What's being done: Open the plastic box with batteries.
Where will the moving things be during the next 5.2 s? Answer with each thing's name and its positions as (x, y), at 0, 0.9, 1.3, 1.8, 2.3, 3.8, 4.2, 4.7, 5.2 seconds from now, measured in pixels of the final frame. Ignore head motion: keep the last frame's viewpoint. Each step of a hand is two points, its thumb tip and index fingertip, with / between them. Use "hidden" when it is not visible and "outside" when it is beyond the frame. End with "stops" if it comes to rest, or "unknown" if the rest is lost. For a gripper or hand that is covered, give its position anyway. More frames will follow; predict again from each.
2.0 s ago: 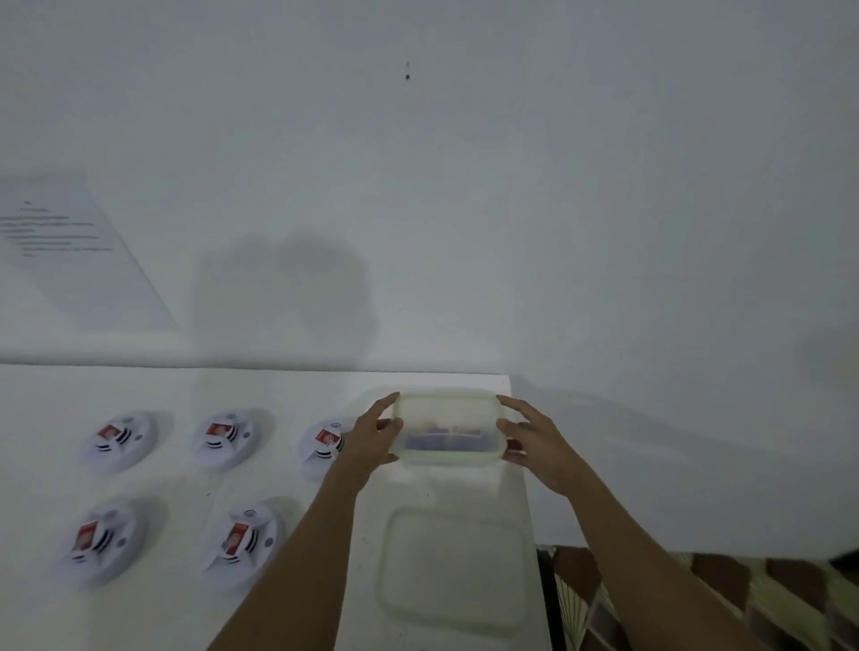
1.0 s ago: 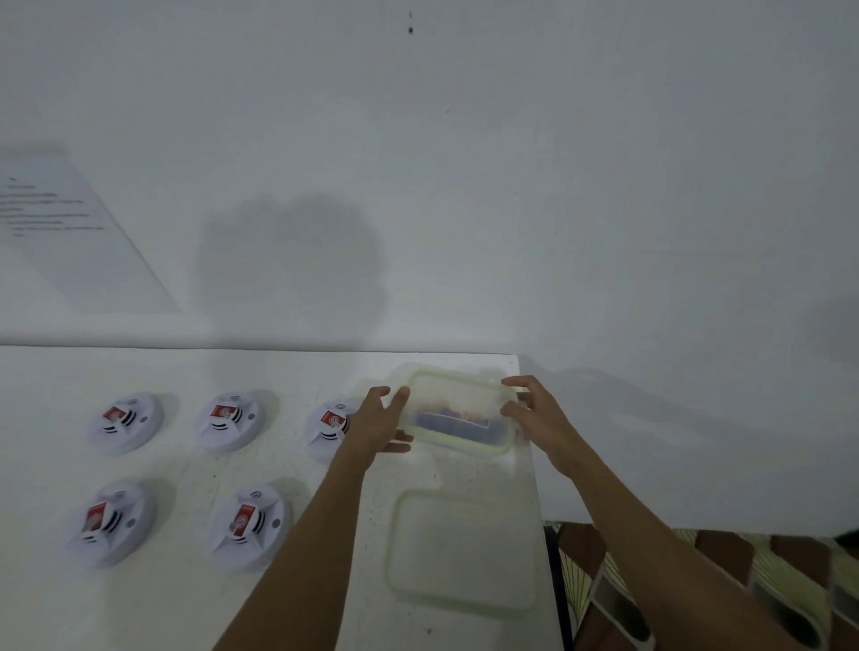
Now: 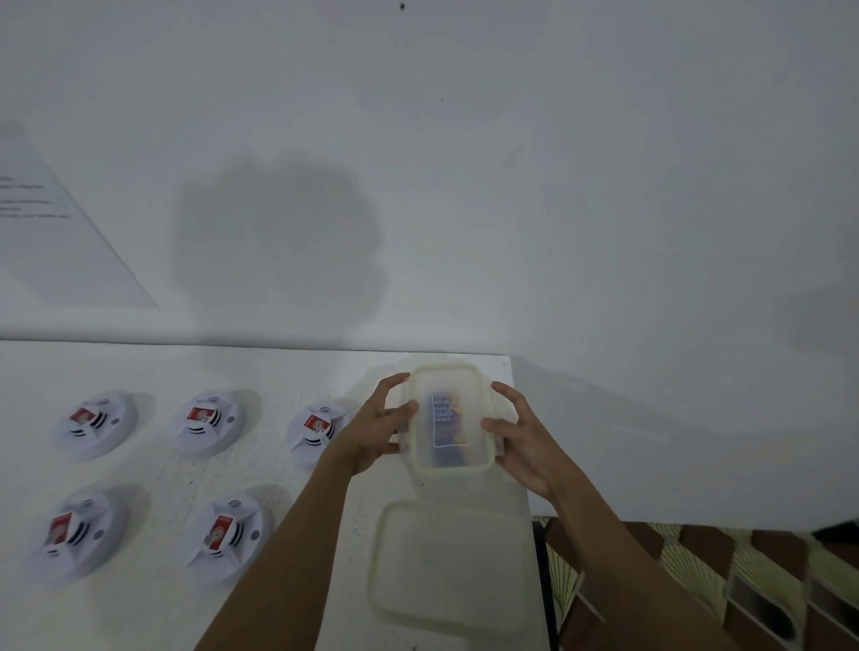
small green-rimmed clear lid: (450, 419) (442, 409) (446, 411) (446, 358) (447, 335) (445, 379) stops
left hand: (418, 404)/(411, 378) (399, 394)/(381, 373) (399, 408)/(384, 402) (367, 348)/(371, 353) (378, 333)/(382, 332) (380, 460)/(382, 445) (390, 566)/(389, 513) (389, 566)/(388, 519) (413, 553)/(404, 505)
right hand: (479, 427)/(486, 386) (491, 400)/(498, 383) (495, 396)/(502, 394) (520, 341)/(517, 347) (516, 332)/(509, 336) (526, 449)/(517, 437) (520, 573)/(514, 520) (515, 571)/(510, 523) (477, 592)/(488, 561)

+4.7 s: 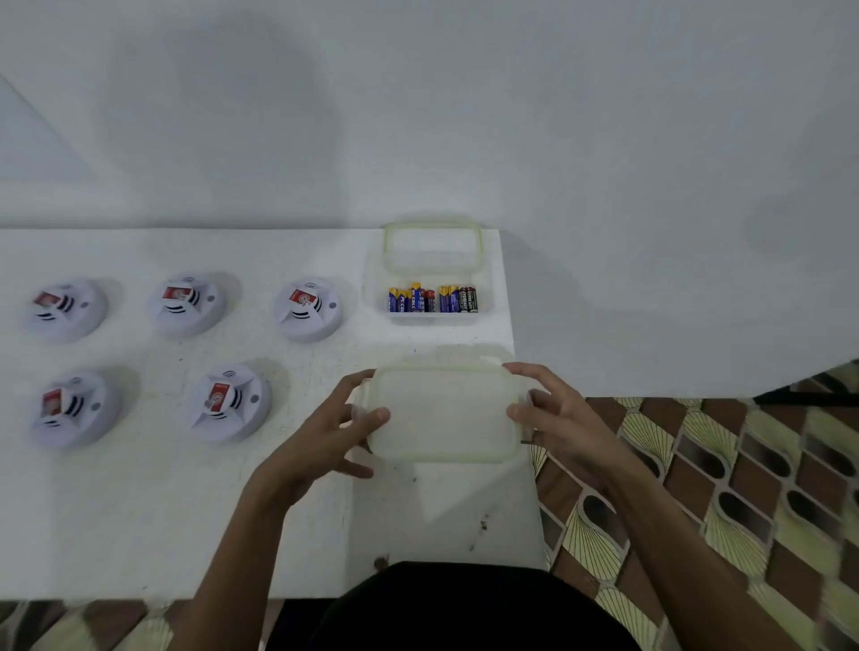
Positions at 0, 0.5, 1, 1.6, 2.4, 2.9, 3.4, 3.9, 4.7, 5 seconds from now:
large green-rimmed clear lid: (446, 413) (436, 416) (436, 418) (439, 419) (440, 412) (440, 385) (439, 219) (439, 210) (432, 239) (429, 246)
left hand: (388, 410)/(383, 375) (410, 398)/(399, 361) (402, 409)/(392, 363) (407, 413)/(392, 358) (373, 396)/(368, 375) (342, 383)/(352, 369) (324, 217)/(342, 208) (376, 219)/(378, 210) (367, 245)/(369, 235) (332, 267)/(335, 251)
right hand: (505, 411)/(501, 372) (470, 429)/(480, 405) (473, 425)/(479, 372) (475, 416)/(483, 368) (513, 399)/(508, 384) (533, 365)/(523, 369) (549, 213)/(528, 214) (504, 211)/(497, 209) (498, 232)/(494, 226) (454, 240)/(444, 231)

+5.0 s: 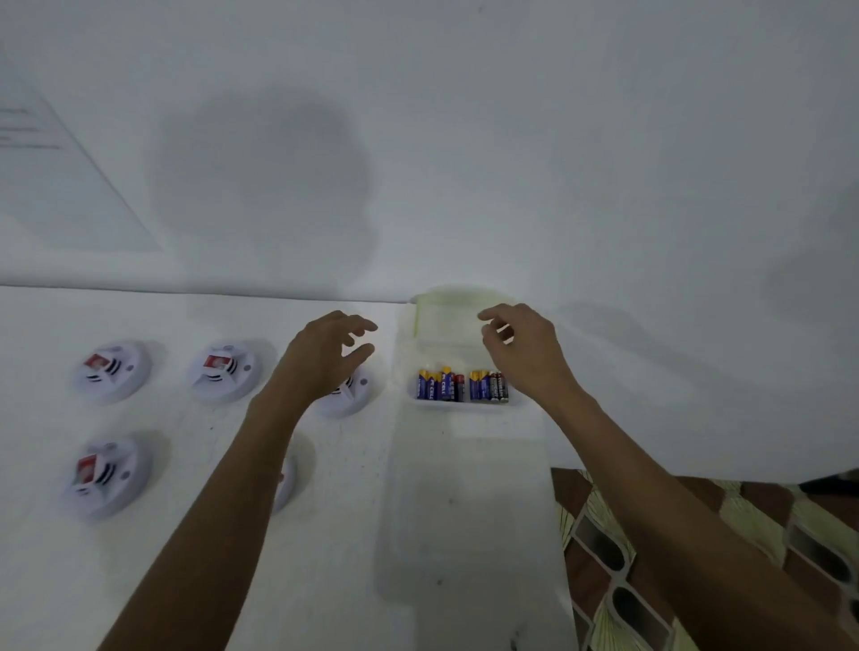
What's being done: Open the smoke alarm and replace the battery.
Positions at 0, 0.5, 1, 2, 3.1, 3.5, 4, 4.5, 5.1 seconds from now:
round white smoke alarm: (275, 481) (275, 481) (253, 482) (211, 461) (230, 449) (199, 449) (206, 448) stops
white smoke alarm back plate: hidden hidden hidden (195, 462) (216, 451) (278, 476) (276, 509) (271, 519) (271, 519)
black AA battery: hidden hidden hidden hidden (220, 474) (201, 459) (209, 460) stops
left hand: (370, 346)/(374, 331) (245, 487)/(257, 442) (254, 531)/(264, 435) (221, 519)/(202, 380) (246, 505)/(220, 375) (209, 500)/(193, 380) (215, 502)/(199, 382) (228, 504)/(197, 389) (230, 496)/(194, 387)
right hand: (490, 327)/(480, 317) (296, 458)/(298, 437) (278, 476)/(280, 459) (180, 494)/(242, 421) (237, 451)/(249, 455) (295, 483)/(292, 486) (286, 514)/(289, 505) (237, 474)/(241, 473) (233, 471)/(248, 466)

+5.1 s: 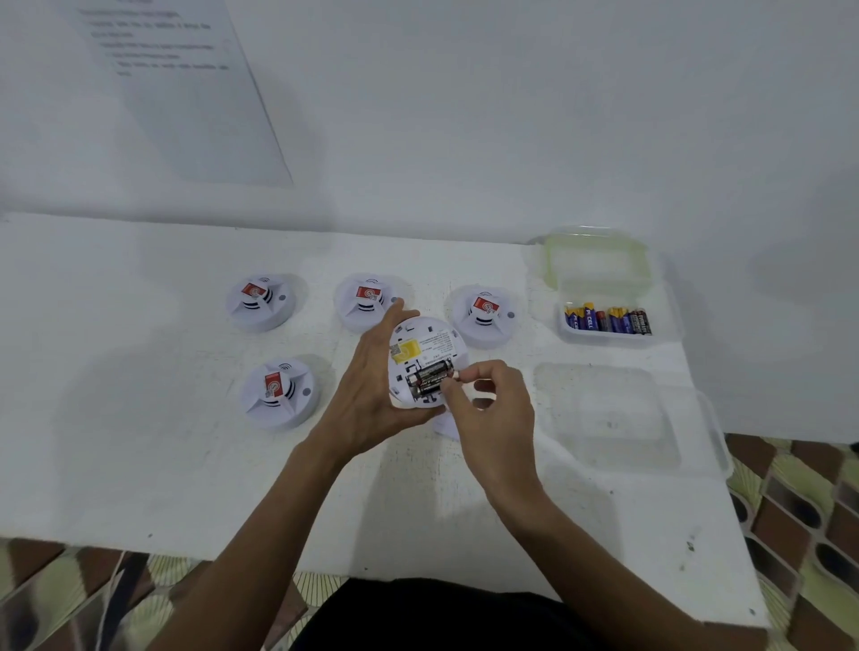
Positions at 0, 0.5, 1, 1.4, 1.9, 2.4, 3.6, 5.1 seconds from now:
round white smoke alarm: (427, 362) (438, 364) (430, 373) (437, 362) (437, 375) (440, 388) (439, 373) (432, 344)
black AA battery: (432, 383) (543, 376) (588, 437) stops
black AA battery: (429, 372) (444, 376) (442, 384) (450, 372) (449, 387) (448, 402) (604, 439) hidden
left hand: (453, 400)/(405, 302) (459, 411)/(413, 302) (455, 414)/(402, 313) (461, 408)/(413, 299) (471, 420)/(428, 305) (473, 429)/(444, 318) (456, 421)/(422, 310) (457, 391)/(417, 284)
right hand: (449, 380)/(462, 375) (553, 375)/(564, 371) (590, 427)/(587, 424) (593, 403)/(589, 403) (451, 392)/(437, 392) (447, 406)/(434, 402) (597, 427)/(591, 416) (466, 341)/(458, 322)

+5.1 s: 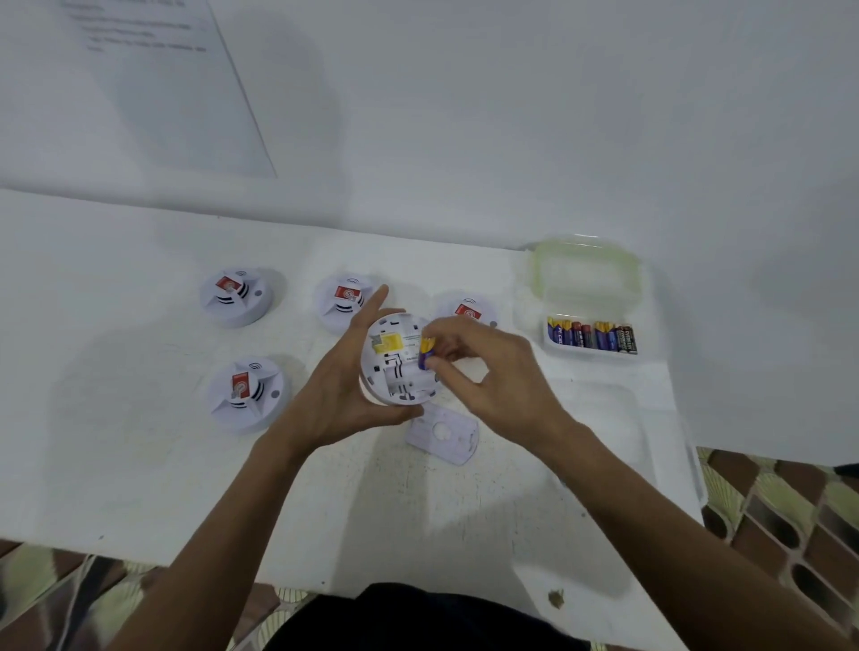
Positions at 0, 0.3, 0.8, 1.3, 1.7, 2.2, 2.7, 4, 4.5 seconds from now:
round white smoke alarm: (400, 358) (394, 360) (389, 356) (390, 351) (392, 345) (389, 346) (393, 340) (364, 353) (349, 366)
white smoke alarm back plate: (443, 432) (443, 432) (443, 432) (443, 432) (443, 432) (443, 432) (443, 432) (437, 430) (451, 400)
blue and yellow AA battery: (425, 353) (416, 357) (402, 363) (396, 362) (396, 357) (393, 356) (400, 350) (369, 365) (354, 377)
blue and yellow AA battery: hidden hidden hidden hidden (560, 321) (559, 304) (423, 358) (374, 380) (358, 392)
left hand: (423, 409)/(389, 294) (421, 400)/(387, 294) (414, 400)/(378, 289) (409, 395)/(388, 302) (409, 391)/(384, 295) (407, 388)/(383, 297) (416, 391)/(384, 292) (383, 401)/(356, 302) (365, 418)/(344, 315)
right hand: (433, 358)/(425, 338) (417, 377)/(401, 359) (423, 378)/(389, 365) (566, 304)/(557, 299) (550, 336)/(547, 315) (562, 302)/(569, 294) (431, 357)/(440, 347) (425, 442)/(446, 409) (431, 396)/(447, 410)

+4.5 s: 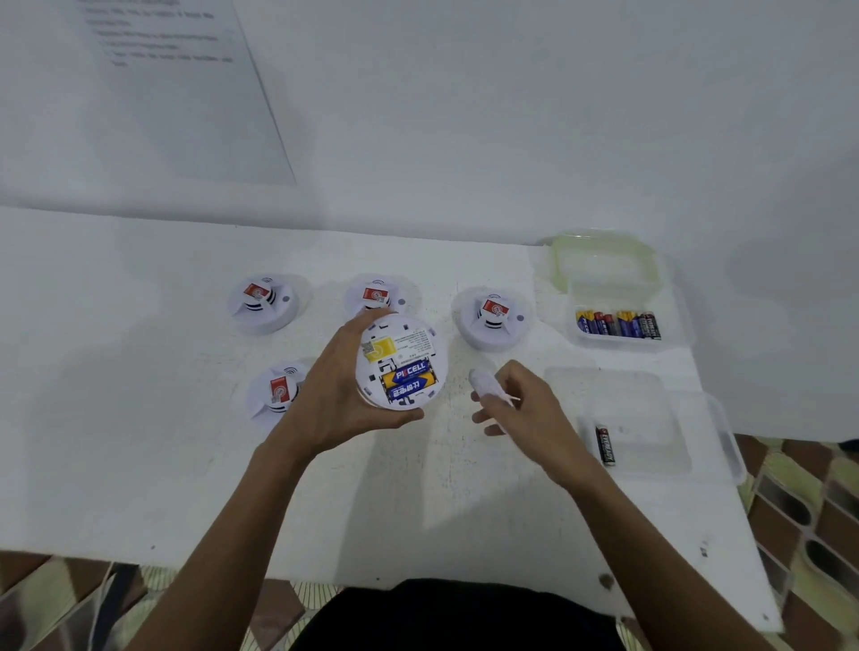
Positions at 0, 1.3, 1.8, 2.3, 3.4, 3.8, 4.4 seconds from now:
round white smoke alarm: (401, 361) (418, 359) (422, 362) (425, 359) (449, 352) stops
white smoke alarm back plate: (491, 392) (422, 359) (424, 360) (428, 360) hidden hidden hidden
left hand: (421, 411)/(392, 312) (434, 396)/(411, 304) (440, 393)/(418, 301) (438, 392)/(417, 310) (460, 384)/(429, 301) (460, 407)/(433, 305) (466, 404)/(432, 301)
right hand: (475, 388)/(490, 401) (401, 377)/(419, 341) (399, 377)/(418, 345) (395, 365)/(422, 331) (489, 351)/(478, 297) (493, 356)/(478, 307) (491, 355)/(477, 307)

